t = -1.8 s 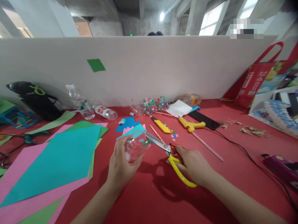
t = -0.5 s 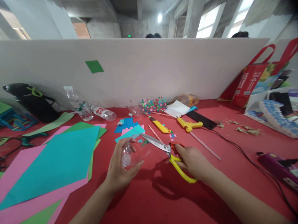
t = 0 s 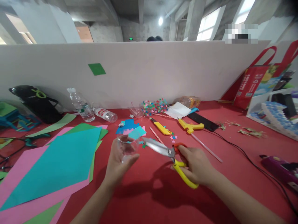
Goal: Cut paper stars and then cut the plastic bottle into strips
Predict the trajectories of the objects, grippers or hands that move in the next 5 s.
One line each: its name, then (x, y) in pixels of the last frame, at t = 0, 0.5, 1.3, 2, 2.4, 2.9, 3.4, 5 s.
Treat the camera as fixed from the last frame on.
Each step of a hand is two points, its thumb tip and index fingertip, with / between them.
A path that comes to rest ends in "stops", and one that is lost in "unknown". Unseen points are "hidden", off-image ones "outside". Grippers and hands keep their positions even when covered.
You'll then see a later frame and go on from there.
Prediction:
yellow-handled scissors: (173, 155) (172, 148) (175, 137) (162, 137) (180, 129) (168, 142) (163, 150) (169, 141)
clear plastic bottle top with white cap: (127, 148) (128, 144) (119, 147) (122, 148) (129, 151) (150, 148) (145, 143) (150, 165)
left hand: (137, 151)/(128, 137) (124, 140)/(131, 136) (125, 145)/(124, 141) (126, 145)/(128, 143) (138, 156)/(132, 139) (141, 152)/(136, 131) (147, 144)/(147, 134) (148, 151)/(157, 153)
right hand: (170, 165)/(175, 159) (172, 153)/(178, 154) (174, 141)/(175, 138) (167, 141)/(168, 137) (170, 137)/(169, 140) (160, 151)/(165, 148) (157, 156)/(162, 152) (162, 143)/(168, 149)

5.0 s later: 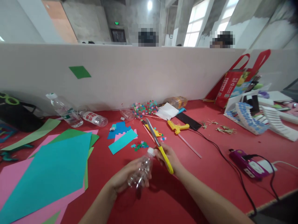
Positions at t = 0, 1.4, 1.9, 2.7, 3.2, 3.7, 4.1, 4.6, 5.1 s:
yellow-handled scissors: (159, 146) (164, 138) (164, 138) (155, 126) (146, 150) (145, 153) (146, 155) (145, 156) (143, 160)
clear plastic bottle top with white cap: (143, 170) (155, 149) (155, 150) (143, 133) (102, 122) (101, 124) (110, 124) (110, 123) (106, 124)
left hand: (141, 159)/(149, 158) (144, 125)/(142, 123) (102, 163)/(107, 153) (144, 133)/(146, 129) (95, 121)/(103, 111) (93, 124)/(99, 112) (106, 126)/(110, 114) (106, 128)/(109, 114) (103, 127)/(107, 113)
right hand: (153, 149)/(158, 152) (157, 139)/(152, 141) (158, 141)/(153, 141) (147, 132)/(153, 134) (142, 160)/(147, 159) (141, 160)/(151, 163) (141, 164)/(149, 167) (139, 168)/(148, 170) (135, 166)/(147, 173)

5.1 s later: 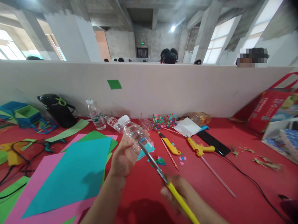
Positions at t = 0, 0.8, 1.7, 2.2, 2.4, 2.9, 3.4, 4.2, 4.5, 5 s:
yellow-handled scissors: (167, 182) (168, 183) (170, 183) (171, 182) (173, 179) (172, 180) (178, 176) (175, 181) (176, 182) (177, 183)
clear plastic bottle top with white cap: (136, 134) (137, 137) (145, 141) (146, 143) (148, 144) (147, 145) (144, 137) (129, 130) (137, 132) (137, 131)
left hand: (134, 138)/(136, 123) (132, 134)/(139, 128) (141, 138)/(146, 132) (143, 142)/(148, 133) (147, 144)/(149, 135) (145, 144)/(145, 134) (139, 134)/(144, 128) (128, 131)/(131, 119) (136, 133)/(137, 120) (132, 131)/(138, 123)
right hand: (160, 189)/(169, 199) (163, 191)/(169, 201) (164, 188)/(173, 197) (166, 189)/(174, 198) (168, 185)/(172, 198) (164, 185)/(174, 197) (177, 192)/(182, 202) (172, 193)/(177, 198) (171, 192)/(177, 199) (171, 192)/(180, 200)

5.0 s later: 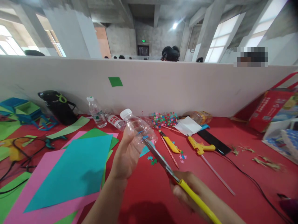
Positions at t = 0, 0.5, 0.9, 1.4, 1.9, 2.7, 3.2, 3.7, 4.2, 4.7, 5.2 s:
clear plastic bottle top with white cap: (139, 128) (136, 127) (138, 129) (142, 132) (145, 135) (148, 136) (152, 138) (152, 138) (137, 126) (131, 129) (137, 130)
left hand: (134, 128)/(140, 120) (128, 125)/(138, 121) (130, 128)/(137, 120) (135, 131)/(141, 122) (139, 133)/(140, 121) (142, 138)/(140, 124) (146, 140)/(141, 123) (146, 140)/(142, 123) (132, 126)/(139, 122) (125, 127)/(132, 118) (133, 129)/(138, 119)
right hand: (173, 189)/(181, 197) (168, 189)/(178, 196) (168, 191)/(177, 197) (170, 190)/(179, 198) (172, 187)/(178, 196) (171, 186)/(182, 196) (175, 183)/(181, 197) (172, 183)/(183, 194) (180, 185)/(186, 202) (174, 200)/(182, 205) (172, 195)/(181, 203)

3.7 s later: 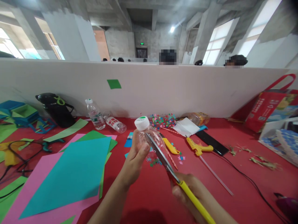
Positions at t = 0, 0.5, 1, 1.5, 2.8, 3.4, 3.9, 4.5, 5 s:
clear plastic bottle top with white cap: (150, 140) (135, 128) (130, 131) (135, 132) (135, 132) (137, 133) (141, 135) (145, 138) (148, 141)
left hand: (144, 142)/(141, 125) (131, 128)/(138, 124) (124, 129)/(130, 121) (132, 131)/(136, 121) (132, 133)/(133, 119) (136, 136)/(135, 121) (132, 133)/(139, 126) (139, 137)/(142, 128) (142, 140)/(141, 128)
right hand: (170, 184)/(181, 195) (178, 186)/(185, 203) (172, 201)/(181, 207) (170, 196)/(179, 204) (168, 190)/(181, 204) (169, 191)/(178, 201) (168, 190)/(177, 202) (170, 189)/(179, 200) (172, 188)/(180, 200)

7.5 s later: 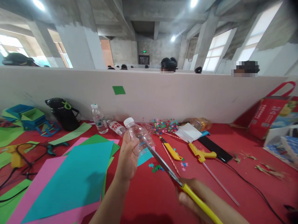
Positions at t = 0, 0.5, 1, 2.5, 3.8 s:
yellow-handled scissors: (181, 185) (180, 187) hidden (185, 149) (180, 179)
clear plastic bottle top with white cap: (139, 136) (138, 137) (136, 136) (155, 146) (134, 138)
left hand: (138, 138)/(138, 130) (138, 134)/(138, 129) (137, 135)/(135, 128) (161, 143)/(155, 141) (135, 131)/(136, 131)
right hand: (179, 194)/(187, 207) (177, 198)/(177, 205) unknown

